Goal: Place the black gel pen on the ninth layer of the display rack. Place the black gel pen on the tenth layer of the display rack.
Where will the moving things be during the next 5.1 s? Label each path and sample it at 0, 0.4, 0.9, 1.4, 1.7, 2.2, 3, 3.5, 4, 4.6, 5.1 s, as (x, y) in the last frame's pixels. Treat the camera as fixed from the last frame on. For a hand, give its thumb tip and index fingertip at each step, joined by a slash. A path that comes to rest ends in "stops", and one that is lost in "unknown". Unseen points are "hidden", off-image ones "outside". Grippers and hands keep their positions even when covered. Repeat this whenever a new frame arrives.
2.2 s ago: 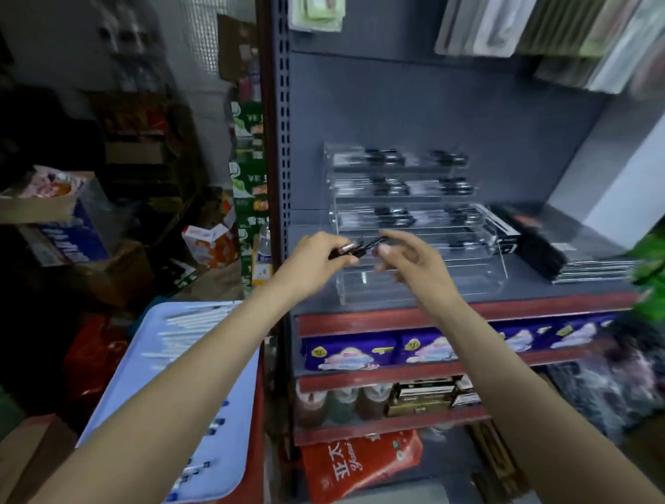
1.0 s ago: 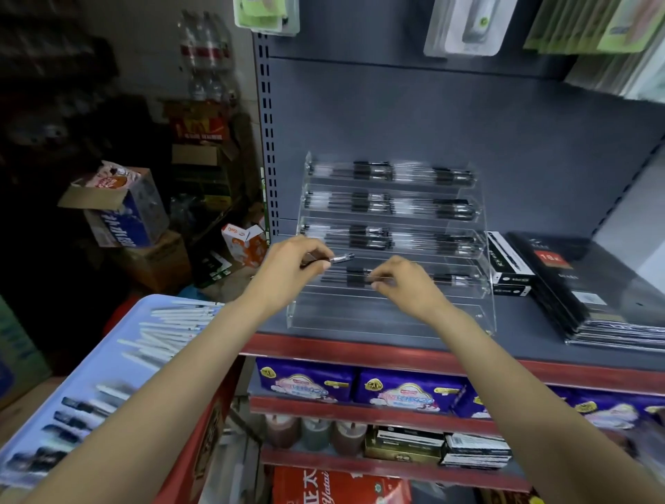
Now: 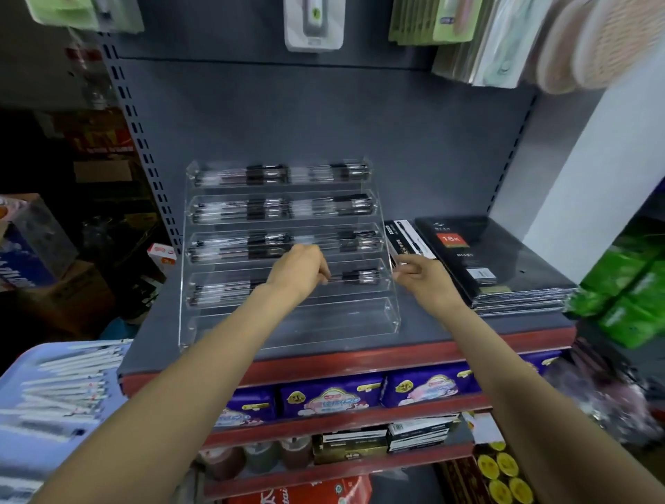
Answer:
black gel pen: hidden hidden hidden hidden hidden outside outside (291, 310) (353, 270) (347, 285) hidden
black gel pen: hidden hidden hidden hidden hidden outside outside (282, 300) (304, 265) (335, 276) (348, 270)
left hand: (322, 278)/(327, 274) (326, 285)/(328, 275) (315, 267)/(323, 248) (4, 404)/(9, 388) outside outside outside (280, 313)/(266, 328) (312, 273)/(310, 277) (325, 276)/(323, 276) (321, 272)/(328, 269)
right hand: (390, 276)/(394, 257) (389, 278)/(385, 262) (370, 270)/(370, 250) (69, 406)/(56, 400) outside outside outside (329, 303)/(324, 296) (379, 266)/(372, 261) (376, 278)/(372, 271) (382, 268)/(380, 256)

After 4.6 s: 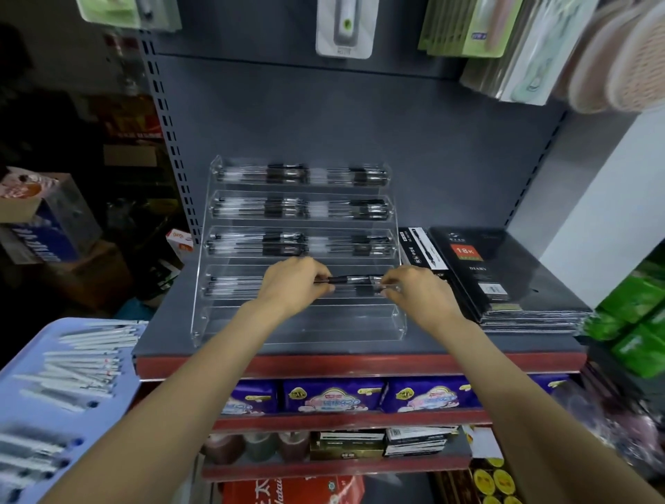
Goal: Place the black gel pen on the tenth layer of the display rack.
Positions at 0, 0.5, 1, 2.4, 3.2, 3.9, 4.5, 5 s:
black gel pen: (345, 280) (358, 275) (354, 282) hidden hidden hidden hidden hidden
black gel pen: hidden hidden hidden hidden outside outside (43, 364) (260, 282)
black gel pen: hidden hidden hidden hidden outside outside (50, 346) (241, 264)
left hand: (335, 279)/(333, 278) (332, 275)/(338, 272) (328, 277)/(335, 276) (115, 359)/(124, 350) outside outside (51, 351)/(56, 363) (243, 272)/(244, 281)
right hand: (385, 285)/(382, 277) (392, 276)/(391, 263) (399, 293)/(399, 267) (162, 362)/(152, 353) (10, 486)/(23, 467) outside/(4, 487) (57, 389)/(69, 381) (299, 269)/(293, 266)

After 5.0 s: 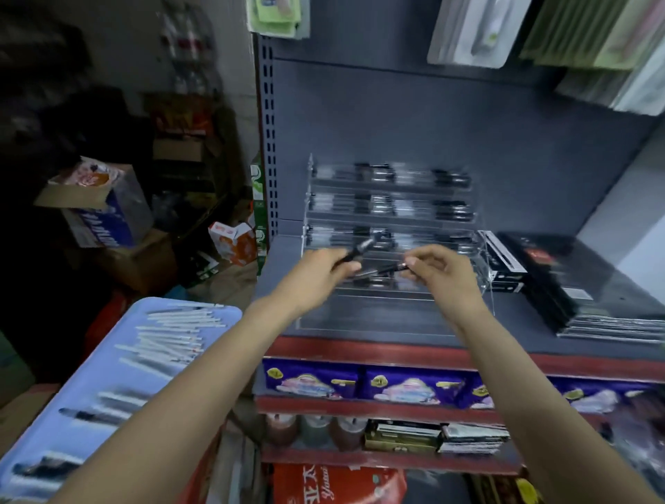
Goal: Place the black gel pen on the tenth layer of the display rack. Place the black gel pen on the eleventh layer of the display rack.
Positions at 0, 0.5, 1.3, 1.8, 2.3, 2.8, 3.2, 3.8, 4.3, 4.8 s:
black gel pen: (372, 272) (349, 268) (359, 270) hidden hidden hidden hidden hidden hidden hidden
black gel pen: (351, 255) (326, 235) (362, 251) (346, 271) (343, 273) hidden hidden hidden hidden hidden
black gel pen: hidden hidden hidden hidden hidden hidden (67, 466) (60, 473) (69, 428) (172, 354)
black gel pen: hidden hidden hidden hidden hidden hidden (51, 473) (44, 478) (38, 425) (167, 318)
left hand: (358, 262)/(351, 271) (322, 238)/(326, 222) (348, 245)/(346, 227) (309, 265)/(299, 249) (311, 264)/(300, 253) (216, 297)/(218, 291) (44, 418)/(63, 409) (26, 463)/(37, 455) (34, 420)/(32, 395) (190, 327)/(174, 342)
right hand: (408, 262)/(403, 259) (383, 262)/(383, 260) (393, 250)/(388, 247) (381, 267)/(376, 264) (379, 265)/(373, 263) (253, 288)/(243, 286) (118, 407)/(118, 402) (107, 471)/(110, 467) (103, 446)/(105, 454) (180, 375)/(190, 371)

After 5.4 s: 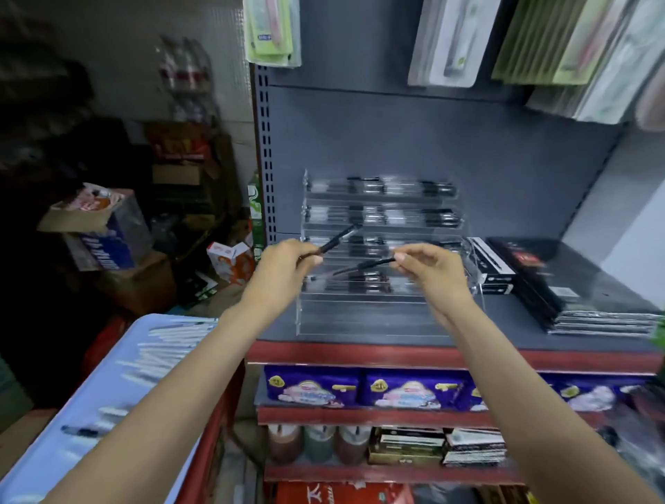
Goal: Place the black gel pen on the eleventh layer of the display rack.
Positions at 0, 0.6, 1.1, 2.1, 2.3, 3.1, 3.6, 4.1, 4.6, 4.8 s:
black gel pen: (326, 247) (322, 246) (324, 246) (368, 252) (369, 262) (357, 271) (358, 272) (356, 275) (341, 273) hidden
left hand: (319, 254)/(315, 264) (314, 254)/(313, 260) (317, 250)/(316, 258) (328, 260)/(327, 253) (325, 265)/(329, 266) (332, 278)/(339, 272) (328, 280)/(338, 272) (333, 280)/(338, 271) (310, 267)/(319, 255) (237, 293)/(245, 287)
right hand: (395, 257)/(393, 251) (398, 259)/(396, 256) (400, 270)/(392, 266) (408, 250)/(404, 245) (405, 257)/(401, 253) (388, 263)/(380, 259) (391, 267)/(377, 261) (379, 271)/(376, 266) (362, 266)/(353, 261) (289, 283)/(278, 277)

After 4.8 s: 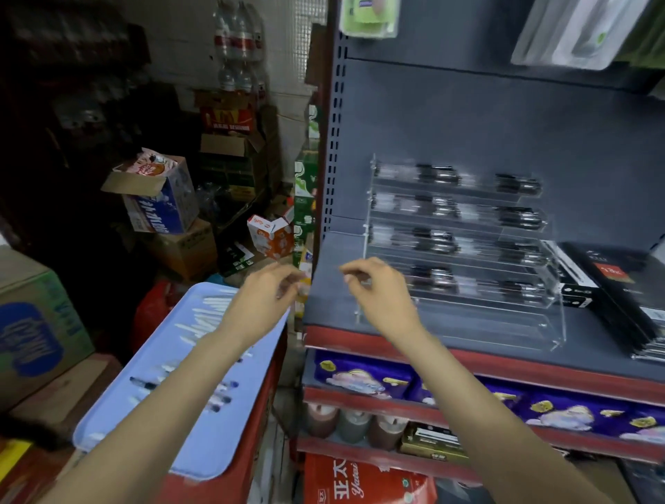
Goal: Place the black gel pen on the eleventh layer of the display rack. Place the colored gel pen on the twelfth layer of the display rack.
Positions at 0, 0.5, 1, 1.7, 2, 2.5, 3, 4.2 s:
black gel pen: (154, 388) (154, 388) (164, 399) (121, 373) (154, 337) (333, 321) (529, 304) (493, 268)
frosted gel pen: hidden (165, 380) (177, 390) (181, 356) (173, 324) (340, 318) (549, 316) (503, 287)
left hand: (296, 280)/(303, 274) (110, 375)/(126, 368) (128, 390)/(138, 387) (104, 348)/(100, 355) (146, 299)/(149, 304) (349, 282)/(346, 294) (553, 319)/(530, 310) (500, 270)/(501, 263)
right hand: (351, 276)/(338, 269) (172, 387)/(173, 379) (196, 391)/(198, 384) (198, 375)/(189, 379) (178, 341)/(170, 332) (335, 337)/(330, 326) (558, 321)/(562, 315) (547, 289)/(532, 284)

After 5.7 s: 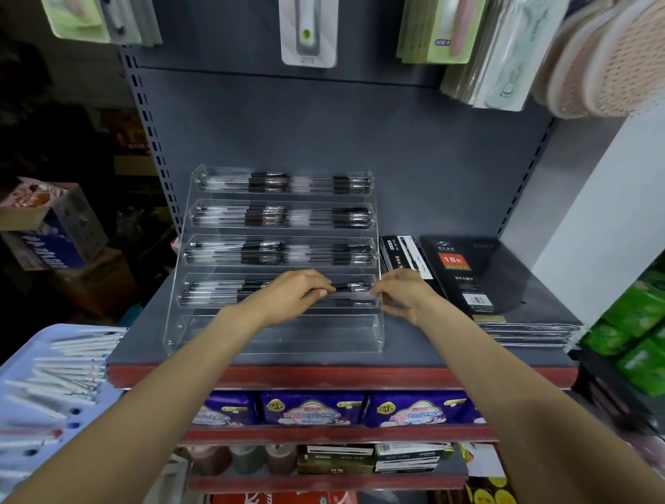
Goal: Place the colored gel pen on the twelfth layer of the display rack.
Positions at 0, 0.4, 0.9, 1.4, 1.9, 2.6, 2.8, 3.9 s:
black gel pen: (335, 288) (336, 286) (318, 294) hidden hidden hidden hidden hidden
frosted colored gel pen: outside outside outside outside outside outside outside (202, 288)
frosted colored gel pen: outside outside outside outside outside outside outside (206, 283)
left hand: (323, 290)/(333, 286) (325, 284)/(332, 272) (302, 297)/(308, 288) (37, 430)/(55, 415) outside outside outside (190, 271)/(190, 279)
right hand: (370, 296)/(375, 284) (373, 295)/(374, 281) (348, 305)/(342, 288) (121, 422)/(109, 411) outside (11, 480)/(16, 487) outside (246, 328)/(239, 327)

